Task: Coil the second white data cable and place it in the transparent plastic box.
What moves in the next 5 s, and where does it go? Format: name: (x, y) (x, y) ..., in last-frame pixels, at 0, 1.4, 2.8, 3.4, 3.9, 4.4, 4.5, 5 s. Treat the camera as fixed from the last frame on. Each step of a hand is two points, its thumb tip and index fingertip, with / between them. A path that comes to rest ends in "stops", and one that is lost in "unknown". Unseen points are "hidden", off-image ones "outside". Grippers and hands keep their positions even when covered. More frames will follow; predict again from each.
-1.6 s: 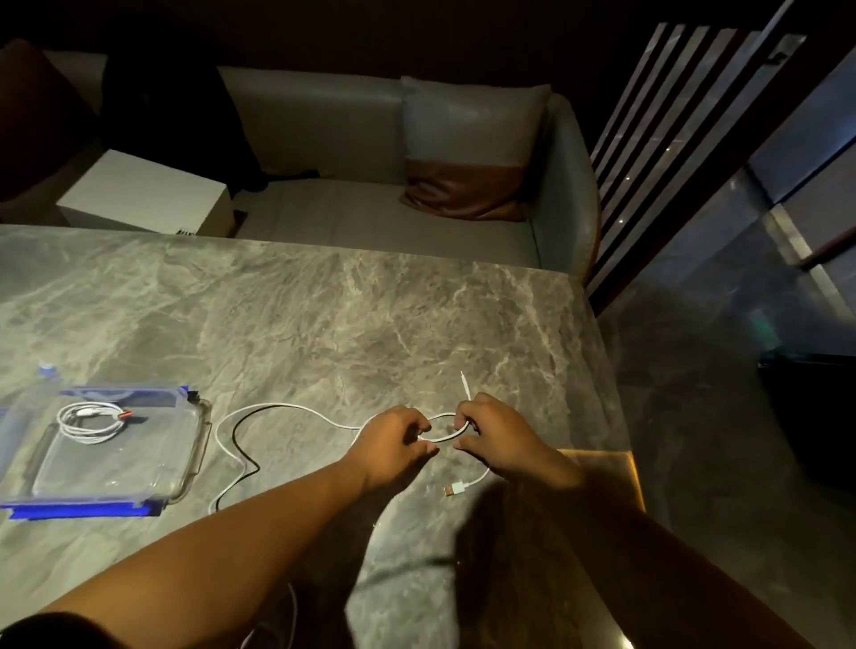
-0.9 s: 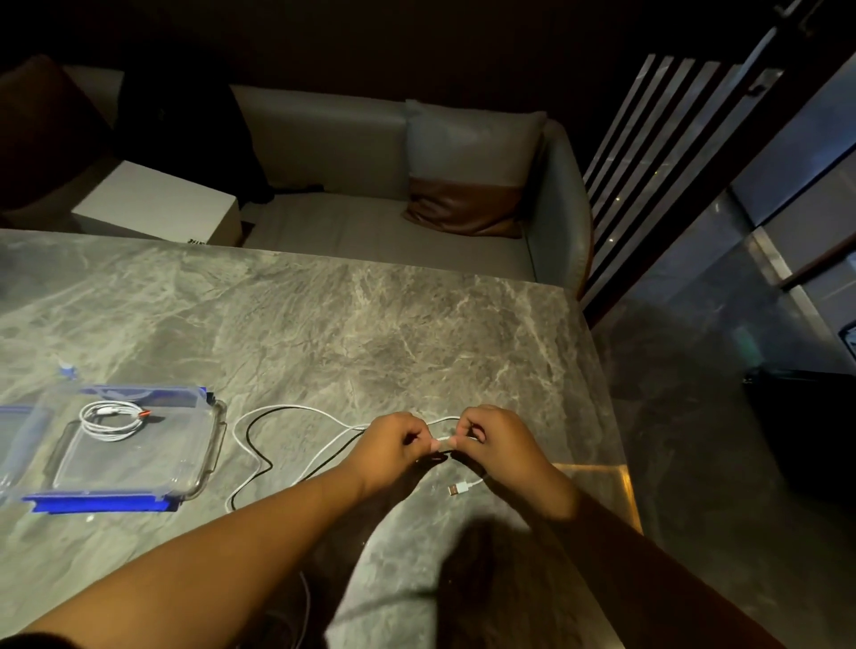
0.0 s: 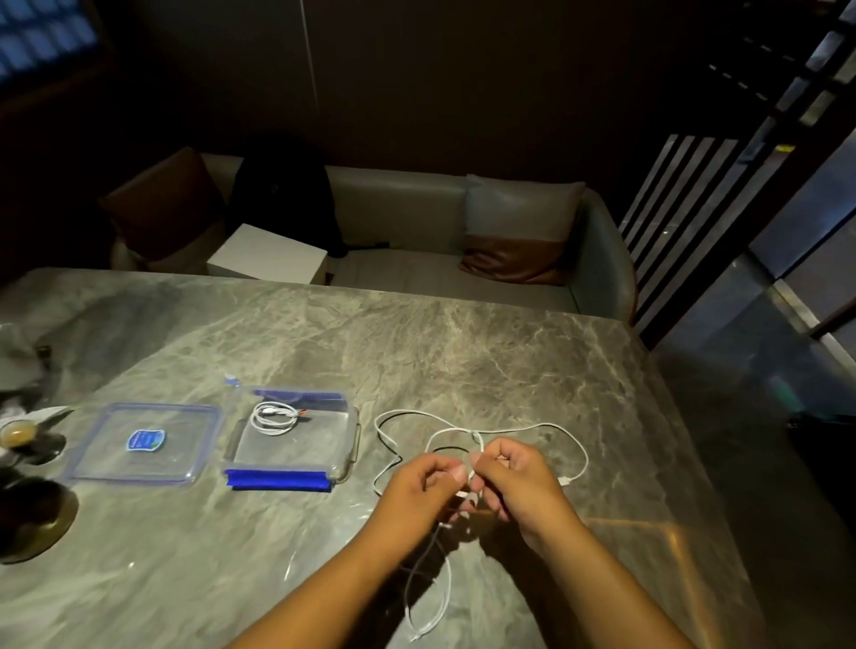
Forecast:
white data cable: (465, 492) (404, 397) (388, 389) (430, 402) (448, 394) (423, 393) (424, 388) (421, 400)
left hand: (465, 471)/(470, 473) (423, 434)/(456, 407) (403, 372)/(449, 322) (385, 402)/(436, 361) (426, 460)/(484, 410) (454, 470)/(512, 439) (456, 457)/(511, 428) (457, 427)/(511, 393)
right hand: (470, 457)/(478, 470) (387, 336)/(443, 355) (394, 436)/(380, 457) (461, 383)/(472, 400) (444, 352)/(448, 353) (390, 350)/(402, 348) (401, 336)/(412, 340) (403, 354)/(420, 384)

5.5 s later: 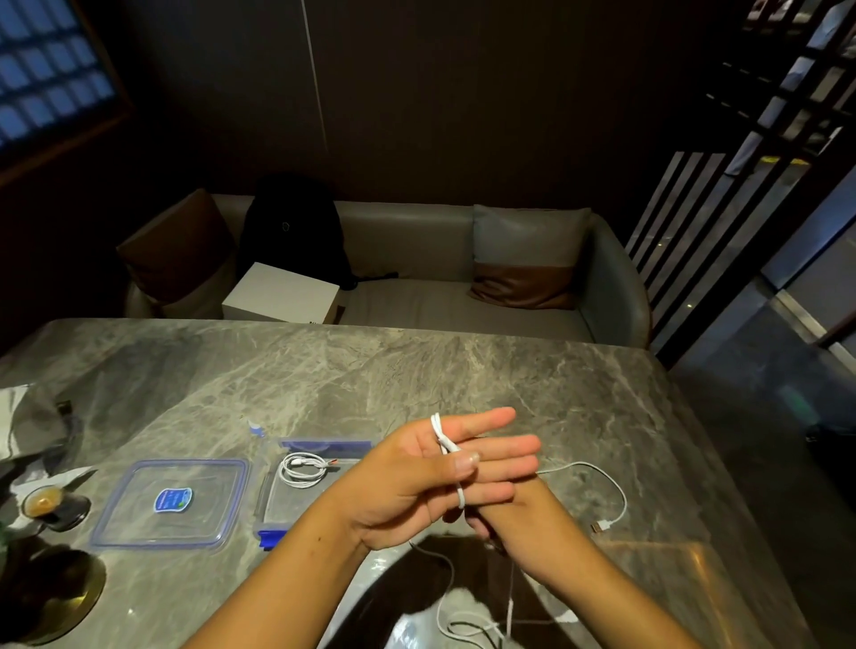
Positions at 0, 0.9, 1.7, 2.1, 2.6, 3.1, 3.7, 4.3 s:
white data cable: (451, 462) (481, 487) (486, 478) (488, 485) (482, 488) (481, 488) (440, 463) (460, 499)
left hand: (486, 460)/(520, 417) (504, 493)/(532, 478) (519, 481)/(554, 473) (515, 518)/(558, 489) (518, 491)/(544, 503) (507, 505)/(547, 486) (463, 453)/(494, 421) (469, 498)/(500, 471)
right hand: (467, 487)/(461, 520) (502, 452)/(499, 459) (505, 440)/(500, 452) (491, 444)/(482, 457) (488, 452)/(475, 455) (488, 443)/(479, 448) (453, 501)/(437, 534) (543, 452)/(533, 468)

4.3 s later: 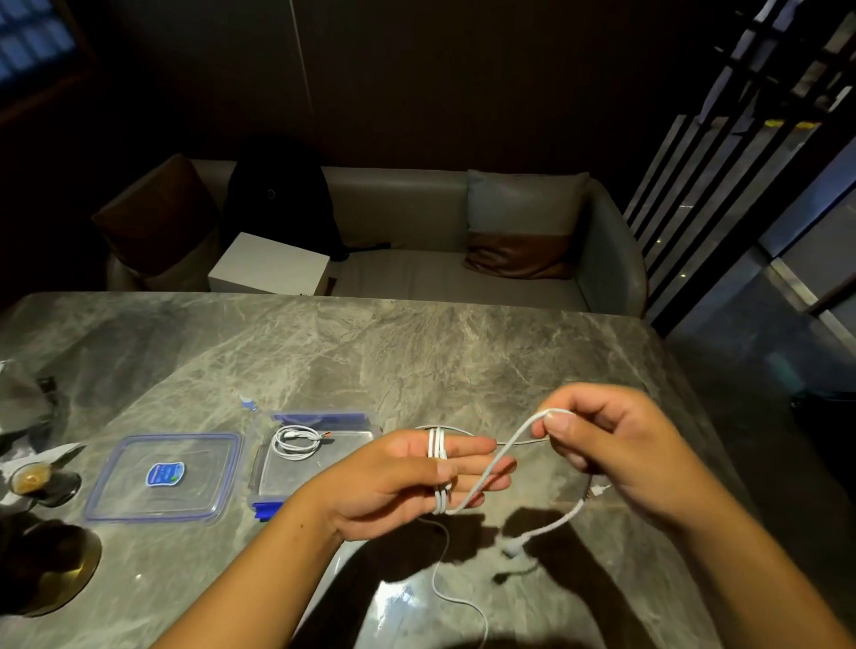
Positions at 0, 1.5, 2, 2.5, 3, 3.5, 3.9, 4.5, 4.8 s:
white data cable: (455, 471) (459, 451) (441, 444) (464, 471) (478, 471) (477, 470) (479, 478) (465, 460) (460, 465)
left hand: (463, 469)/(496, 442) (489, 454)/(526, 419) (462, 431)/(490, 401) (492, 466)/(523, 452) (508, 472)/(544, 461) (519, 465)/(552, 476) (506, 452)/(543, 481) (498, 441)/(523, 470) (491, 442)/(522, 475)
right hand: (541, 423)/(530, 439) (475, 461)/(457, 470) (452, 506)/(450, 529) (496, 459)/(507, 465) (492, 433)/(503, 433) (486, 435)/(498, 432) (487, 428)/(504, 427) (482, 421)/(477, 417) (470, 418)/(457, 431)

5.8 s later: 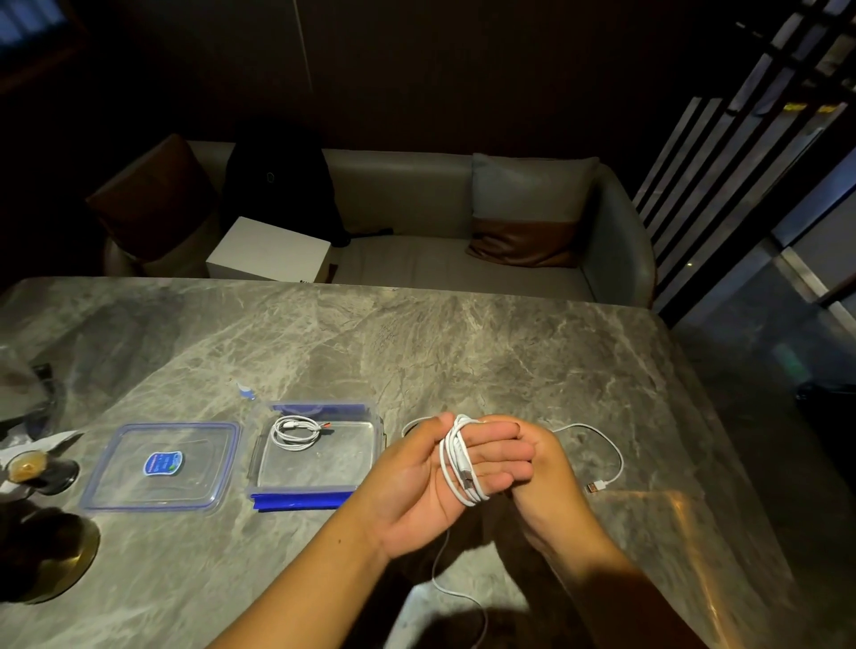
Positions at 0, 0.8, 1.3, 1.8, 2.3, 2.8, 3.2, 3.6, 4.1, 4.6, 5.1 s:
white data cable: (460, 460) (474, 440) (477, 438) (469, 423) (463, 416) (472, 430) (474, 433) (480, 425) (476, 425) (477, 426) (465, 422)
left hand: (462, 411)/(524, 430) (460, 426)/(469, 427) (461, 420)/(474, 429) (444, 409)/(458, 416) (445, 404)/(460, 409) (455, 414)/(468, 421) (456, 425)/(466, 429) (466, 424)/(473, 429) (459, 417)/(470, 422) (460, 426)/(469, 418) (456, 431)/(466, 404)
right hand: (482, 441)/(464, 438) (470, 404)/(456, 414) (463, 402)/(451, 411) (489, 383)/(486, 382) (470, 416)/(466, 377) (485, 432)/(467, 407) (484, 439)/(471, 415) (483, 422)/(473, 391) (469, 428)/(473, 387) (501, 395)/(494, 394) (498, 399)/(490, 395)

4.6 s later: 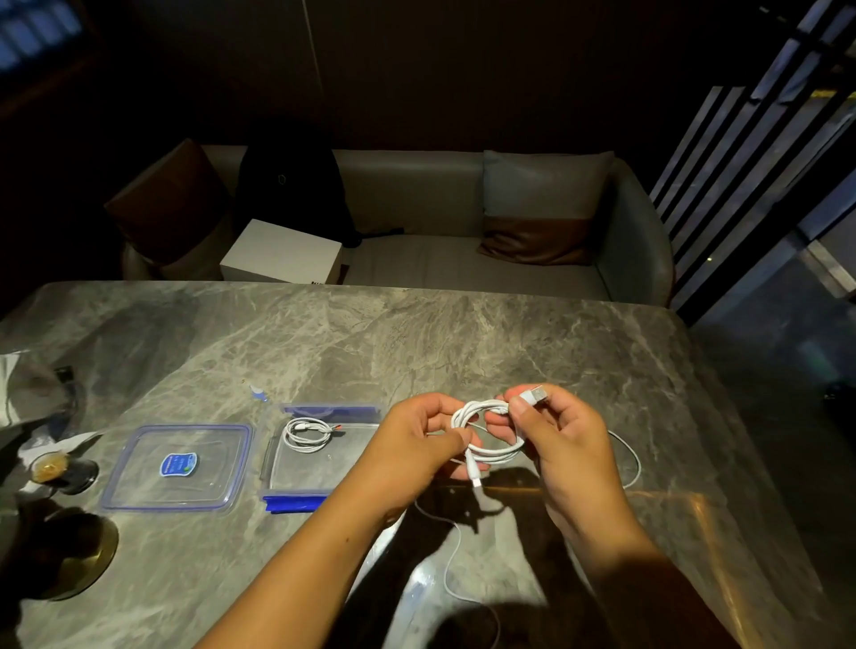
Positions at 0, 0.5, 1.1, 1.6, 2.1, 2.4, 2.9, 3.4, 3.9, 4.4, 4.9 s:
white data cable: (487, 432) (476, 427) (428, 437) (353, 440) (331, 440) (341, 434) (337, 441) (342, 440) (331, 437) stops
left hand: (470, 431)/(479, 423) (465, 436)/(476, 409) (407, 437)/(411, 409) (324, 441)/(330, 436) (306, 436)/(304, 441) (317, 435)/(307, 440) (321, 438)/(307, 448) (323, 435)/(311, 453) (315, 439)/(299, 444) (330, 484)/(319, 457) (348, 511)/(341, 460)
right hand: (511, 400)/(504, 399) (508, 404)/(500, 400) (453, 434)/(442, 424) (372, 436)/(360, 440) (340, 435)/(336, 439) (347, 435)/(337, 435) (347, 426)/(341, 436) (345, 434)/(345, 445) (338, 426)/(353, 427) (326, 485)/(343, 445) (355, 515)/(375, 458)

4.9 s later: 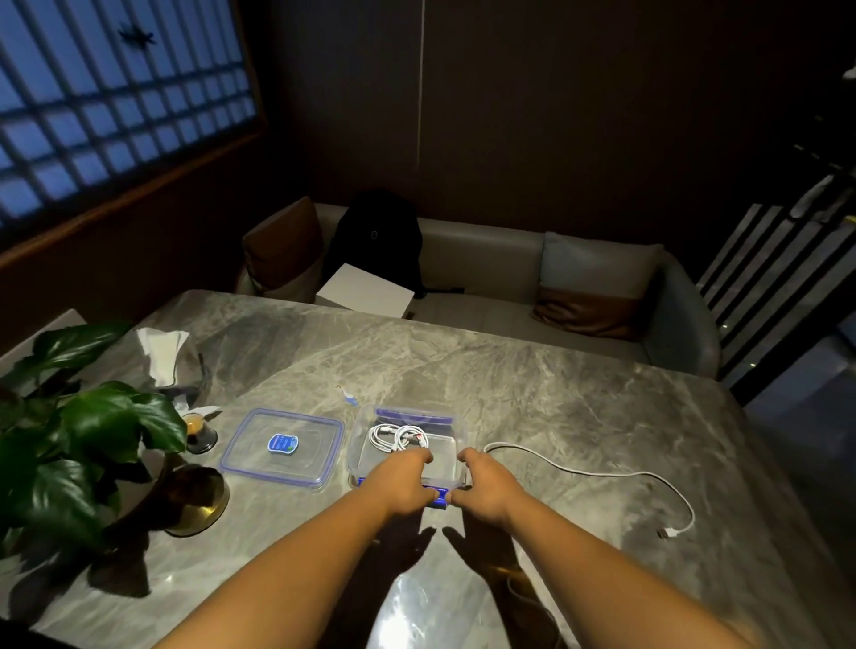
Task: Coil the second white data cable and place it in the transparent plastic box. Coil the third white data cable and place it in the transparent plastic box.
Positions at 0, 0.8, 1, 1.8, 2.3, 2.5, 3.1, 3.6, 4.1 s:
white data cable: (512, 446) (512, 446) (512, 446) (516, 447) (515, 449) (512, 447) (538, 443) (600, 474) (547, 460)
left hand: (438, 491)/(431, 452) (589, 539)/(585, 503) (622, 546)/(616, 514) (695, 543)/(675, 529) (695, 531)/(672, 523) (692, 524)/(669, 519) (684, 501)/(674, 507) (639, 470)/(641, 474) (579, 480)/(620, 466)
right hand: (443, 495)/(458, 455) (622, 573)/(628, 540) (657, 574)/(658, 540) (703, 539)/(686, 512) (689, 527)/(694, 511) (685, 520)/(693, 509) (691, 489)/(705, 491) (643, 425)/(670, 418) (572, 411)/(607, 399)

